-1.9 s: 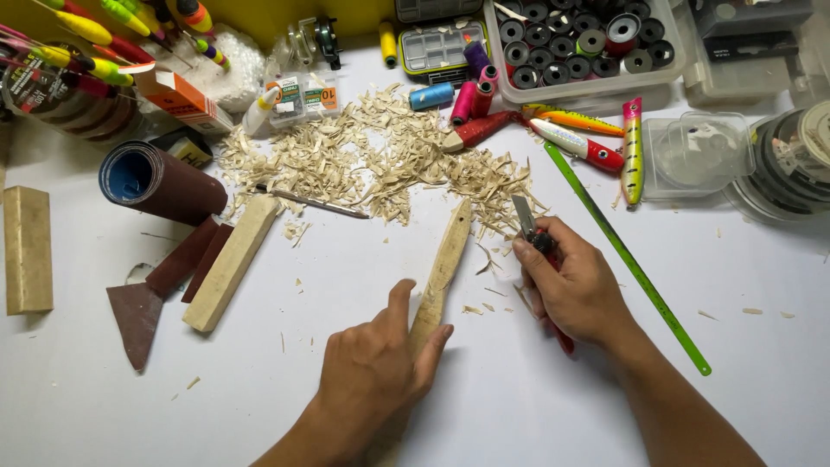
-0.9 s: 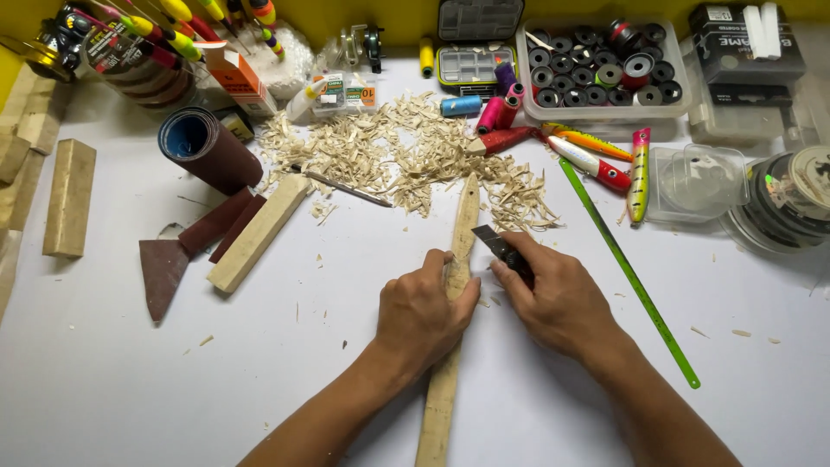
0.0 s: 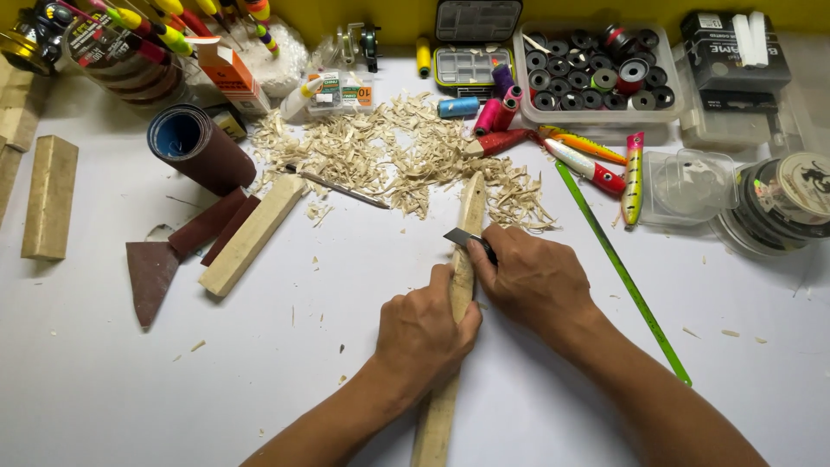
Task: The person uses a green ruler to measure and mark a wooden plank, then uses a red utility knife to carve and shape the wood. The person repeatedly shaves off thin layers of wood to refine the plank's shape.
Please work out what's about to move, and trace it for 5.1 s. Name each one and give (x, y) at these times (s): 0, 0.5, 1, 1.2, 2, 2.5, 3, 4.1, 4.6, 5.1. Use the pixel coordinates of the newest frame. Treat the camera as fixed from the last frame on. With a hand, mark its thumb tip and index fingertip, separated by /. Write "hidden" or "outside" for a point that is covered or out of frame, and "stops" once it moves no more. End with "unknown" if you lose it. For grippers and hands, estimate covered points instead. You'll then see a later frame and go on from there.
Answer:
long carved wooden plank: (451, 327) (455, 327) (457, 324) (458, 323) (458, 321) (458, 323) (457, 323) (454, 319) (426, 317) (394, 312)
red utility knife: (503, 259) (506, 263) (520, 273) (522, 273) (522, 267) (526, 264) (526, 266) (552, 222) (571, 262) (601, 295)
left hand: (473, 304)/(448, 273) (471, 306)/(454, 288) (468, 298)/(459, 294) (468, 295)/(461, 294) (465, 296)/(457, 269) (462, 302)/(459, 263) (466, 308)/(460, 262) (465, 298)/(453, 269) (434, 328)/(430, 316) (435, 322)/(429, 332)
right hand: (475, 244)/(499, 255) (474, 245)/(496, 255) (476, 247)/(499, 266) (477, 250)/(499, 267) (493, 252)/(508, 271) (483, 240)/(502, 261) (489, 242)/(502, 263) (524, 203)/(525, 210) (545, 259)/(528, 227) (576, 314)/(564, 260)

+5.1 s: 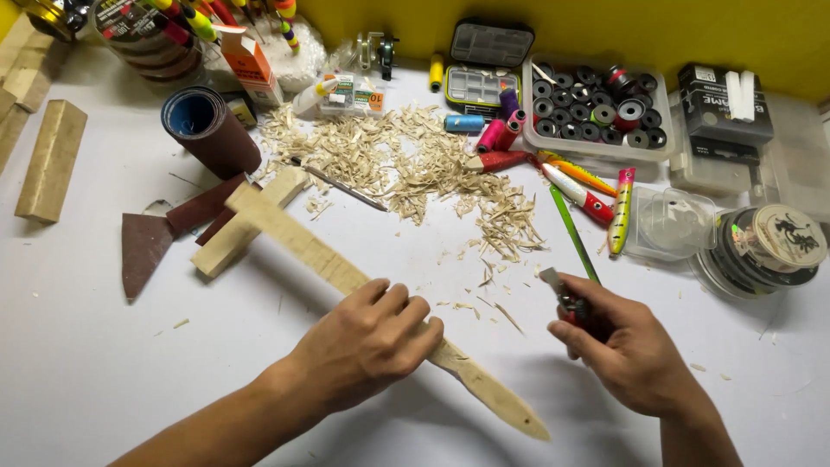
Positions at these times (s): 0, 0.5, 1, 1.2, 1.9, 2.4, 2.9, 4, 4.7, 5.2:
long carved wooden plank: (383, 309) (422, 288) (420, 287) (419, 281) (425, 276) stops
red utility knife: (581, 315) (529, 340) (524, 347) (523, 351) (496, 333) (498, 343) (501, 346) (504, 360) (506, 366) (505, 369)
left hand: (420, 323)/(414, 333) (437, 297)/(433, 308) (404, 277)/(434, 270) (435, 211)/(398, 175) (425, 172)/(395, 138) (426, 172)/(393, 138) (415, 169)/(395, 138) (408, 173)/(395, 139) stops
right hand: (555, 331)/(549, 279) (495, 350)/(486, 307) (501, 343)/(487, 317) (501, 335)/(487, 336) (468, 314)/(480, 332) (456, 324)/(480, 341) (456, 327)/(483, 345) (462, 340)/(487, 362) (459, 341)/(487, 366) (464, 346)/(487, 369)

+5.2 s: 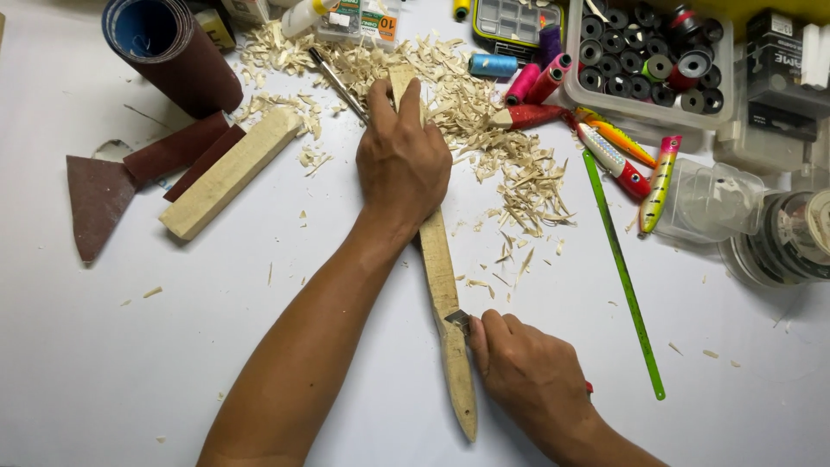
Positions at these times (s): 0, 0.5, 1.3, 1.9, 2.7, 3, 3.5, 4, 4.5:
red utility knife: (519, 353) (541, 354) (522, 340) (504, 334) (510, 339) (510, 347) (509, 345) (511, 345) (508, 355)
left hand: (425, 123)/(410, 79) (424, 124)/(413, 78) (423, 124)/(391, 67) (458, 109)/(398, 36) (449, 134)/(416, 49) stops
right hand: (475, 325)/(499, 350) (493, 325)/(518, 350) (485, 348)/(484, 305) (466, 310)/(496, 331) (466, 311)/(504, 339) (470, 328)/(504, 355) (469, 323)/(504, 352) (471, 318)/(503, 347) (471, 331)/(504, 359)

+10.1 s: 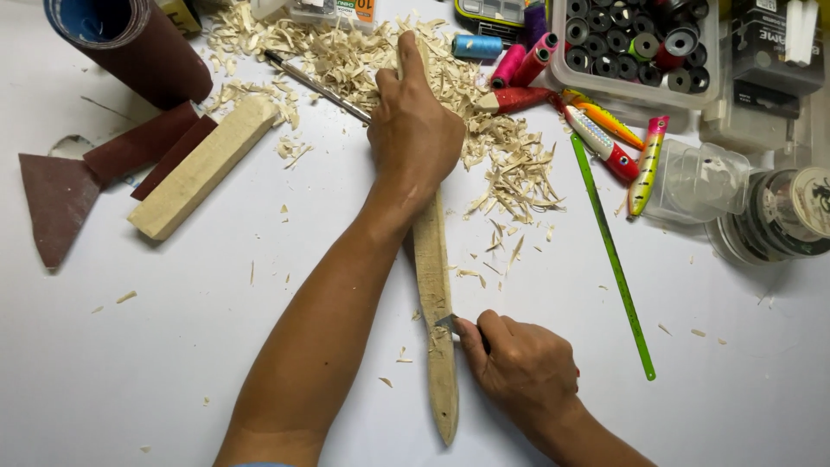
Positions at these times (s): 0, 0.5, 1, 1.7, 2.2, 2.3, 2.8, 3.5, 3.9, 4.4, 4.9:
red utility knife: (504, 350) (502, 329) (502, 348) (498, 352) (503, 349) (505, 351) (508, 353) (510, 385) (502, 366) (499, 334) (500, 339)
left hand: (435, 118)/(400, 30) (428, 115)/(395, 28) (430, 117)/(398, 30) (426, 119)/(394, 32) (428, 119)/(396, 33) (428, 120)/(395, 32) (426, 121)/(393, 30) (438, 109)/(419, 41) (439, 116)/(416, 43) (441, 122)/(420, 43) (439, 126)/(427, 47)
right hand: (459, 322)/(492, 346) (454, 306)/(488, 326) (453, 323)/(489, 345) (456, 327)/(490, 352) (455, 327)/(490, 351) (457, 329)/(491, 353) (463, 332)/(492, 359) (465, 394)/(461, 353) (443, 381)/(456, 316) (437, 349)/(448, 291) (439, 351)/(448, 294)

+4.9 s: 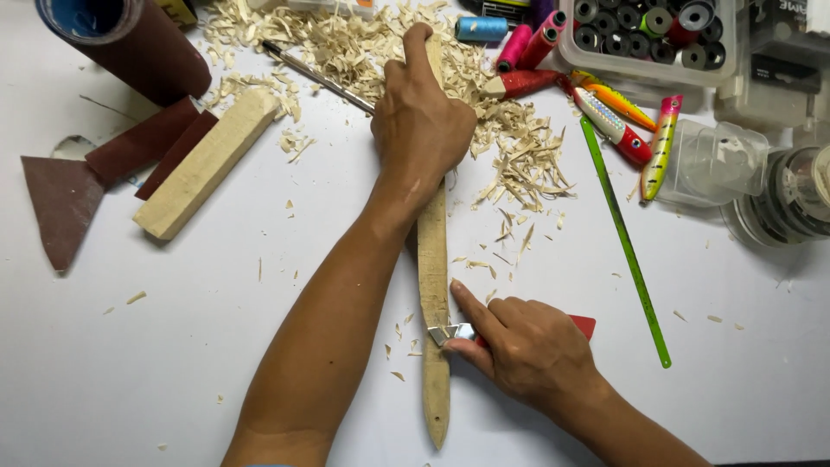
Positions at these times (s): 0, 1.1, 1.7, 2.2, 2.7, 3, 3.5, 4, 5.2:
red utility knife: (511, 332) (516, 353) (513, 346) (510, 328) (507, 341) (505, 332) (505, 337) (506, 345) (508, 333)
left hand: (443, 115)/(429, 33) (441, 112)/(430, 34) (441, 111)/(431, 32) (442, 112)/(431, 34) (440, 107)/(429, 35) (437, 105)/(430, 36) (434, 101)/(425, 35) stops
right hand: (450, 345)/(457, 287) (447, 372)/(455, 313) (442, 367)/(456, 306) (442, 354)/(455, 297) (439, 364)/(454, 308) (442, 364)/(452, 307) (441, 366)/(449, 312) (441, 368)/(450, 316) (437, 355)/(449, 305)

